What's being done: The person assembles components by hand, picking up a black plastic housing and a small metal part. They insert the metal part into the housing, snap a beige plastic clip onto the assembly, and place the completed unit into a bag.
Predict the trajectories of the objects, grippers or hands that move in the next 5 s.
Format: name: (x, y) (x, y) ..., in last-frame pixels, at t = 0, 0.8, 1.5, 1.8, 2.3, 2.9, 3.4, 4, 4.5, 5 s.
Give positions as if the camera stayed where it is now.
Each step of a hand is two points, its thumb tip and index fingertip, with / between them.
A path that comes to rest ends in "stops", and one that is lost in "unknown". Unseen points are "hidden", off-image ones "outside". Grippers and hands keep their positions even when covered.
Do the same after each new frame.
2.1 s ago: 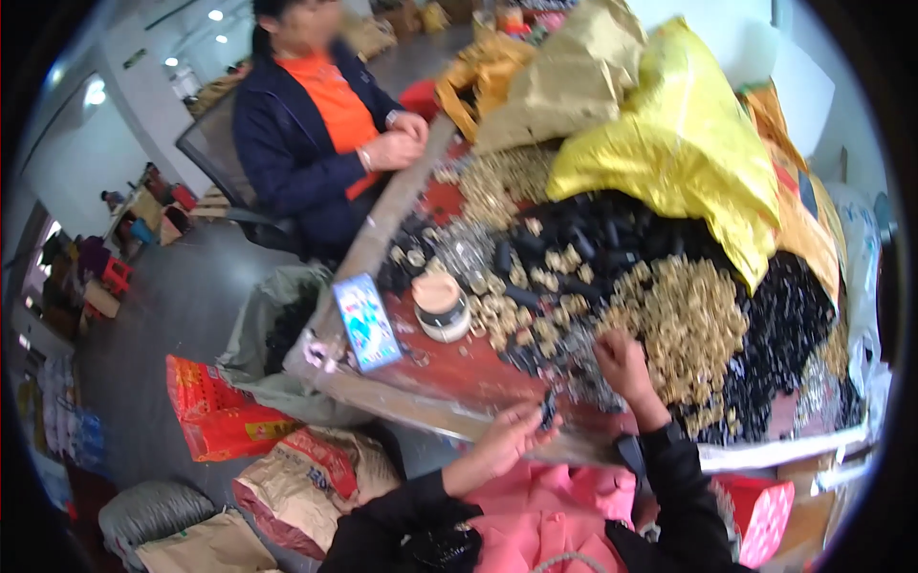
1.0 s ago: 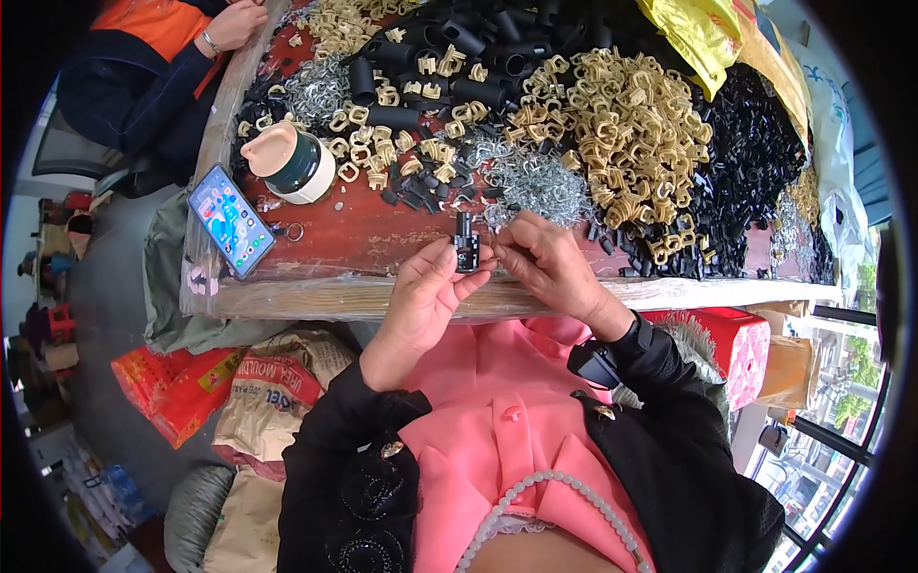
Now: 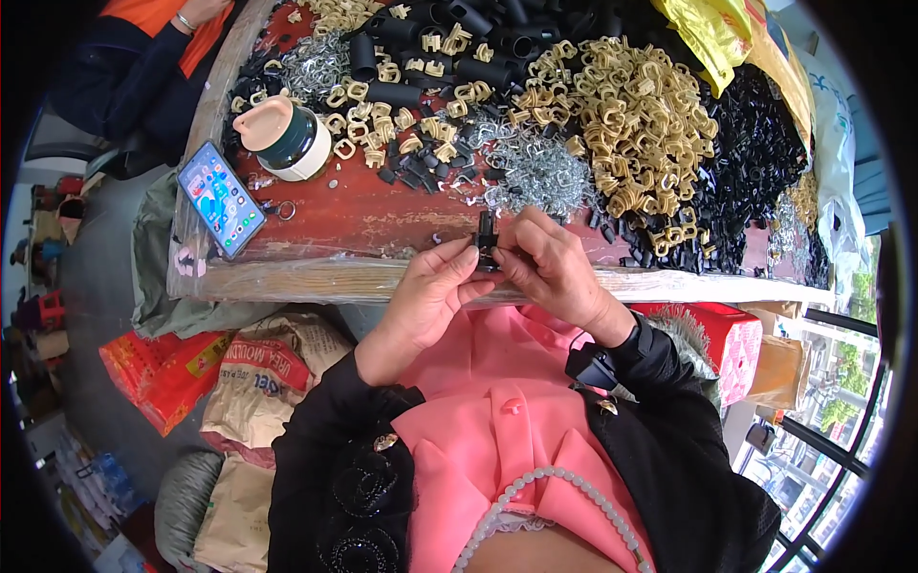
black plastic housing with stem: (486, 246) (431, 233) (441, 211) (459, 187) (387, 193) (389, 196) (391, 198) (442, 226) (458, 239) (405, 235)
beige plastic clip: hidden hidden hidden hidden hidden hidden hidden (457, 231) (454, 246) (405, 244)
left hand: (467, 250)/(487, 241) (425, 247)/(443, 237) (429, 216)/(443, 210) (439, 184)/(456, 180) (370, 199)/(396, 193) unknown
right hand: (501, 255)/(512, 249) (502, 258)/(511, 251) (509, 207)/(511, 198) (529, 191)/(529, 183) (501, 218)/(500, 208) (460, 247)/(464, 237) (514, 127)/(523, 118) (472, 216)/(465, 225) (469, 239)/(468, 241) (460, 176)/(449, 160)

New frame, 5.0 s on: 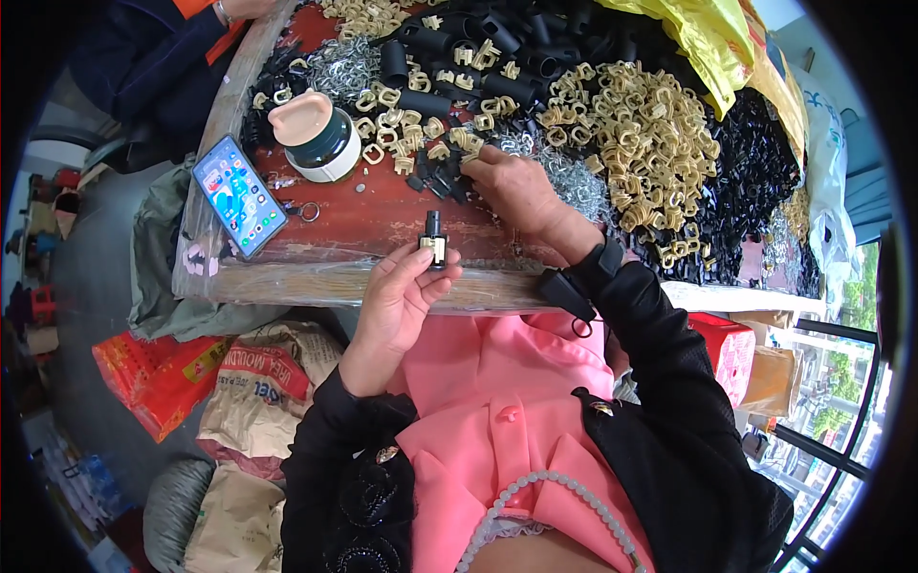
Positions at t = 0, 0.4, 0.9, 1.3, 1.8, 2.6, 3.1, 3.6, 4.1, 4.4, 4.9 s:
black plastic housing with stem: (433, 242) (432, 238) (438, 229) (468, 228) (495, 243) (466, 243) (473, 237) (485, 238) (467, 236) (476, 236) (481, 241)
beige plastic clip: (433, 251) (432, 247) (441, 238) (466, 238) (464, 243) (462, 252) (466, 245) (476, 246) (457, 240) (467, 243) (475, 248)
small black plastic tab: hidden (472, 181) (481, 200) (486, 241) (492, 251) hidden hidden hidden hidden hidden hidden
black plastic tube: (509, 89) (509, 89) (509, 89) (509, 89) (509, 89) (506, 96) (552, 143) (545, 177) (540, 179) (545, 180) (556, 198)
left hand: (420, 252)/(440, 238) (424, 249)/(438, 239) (436, 242)/(444, 230) (466, 245)/(473, 229) (478, 252)/(500, 251) (455, 252)/(467, 242) (453, 241)/(464, 222) (465, 237)/(477, 228) (440, 227)/(462, 229) (460, 241)/(467, 224) (486, 253)/(477, 220)
right hand: (482, 187)/(473, 171) (478, 189)/(479, 172) (488, 206)/(492, 202) (491, 250)/(491, 237) (497, 264)/(503, 239) (517, 111)/(521, 88) (555, 164)/(553, 127) (561, 196)/(551, 159) (556, 202)/(547, 162) (555, 205)/(551, 161) (544, 204)/(549, 183)

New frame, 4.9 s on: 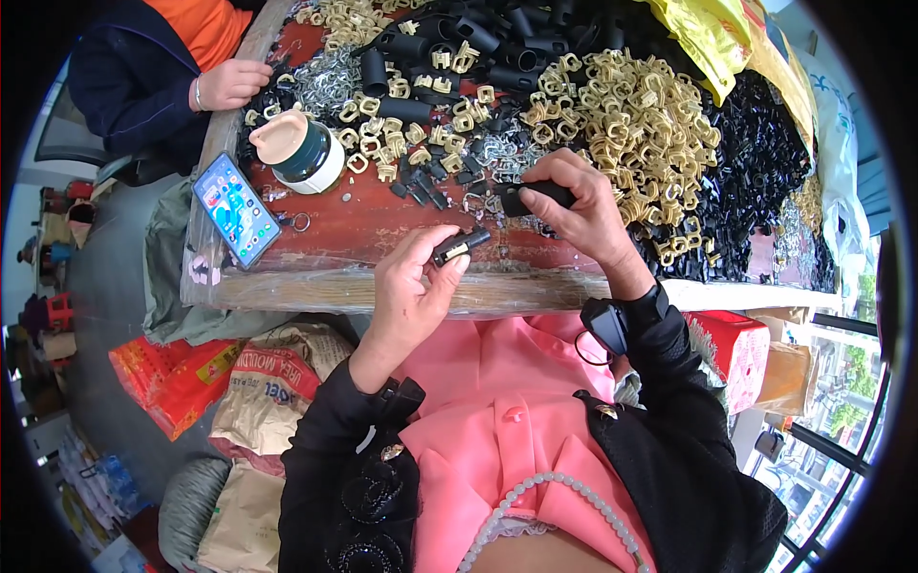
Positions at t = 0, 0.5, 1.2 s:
black plastic housing with stem: (459, 246) (489, 266) (484, 248)
beige plastic clip: (453, 254) (476, 268) (472, 250)
black plastic tube: (538, 198) (525, 223) (550, 253)
left hand: (464, 258)/(454, 225) (476, 262)/(484, 230) (474, 255)/(470, 231)
right hand: (524, 205)/(530, 182) (528, 237)/(526, 208) (536, 243)/(544, 222)

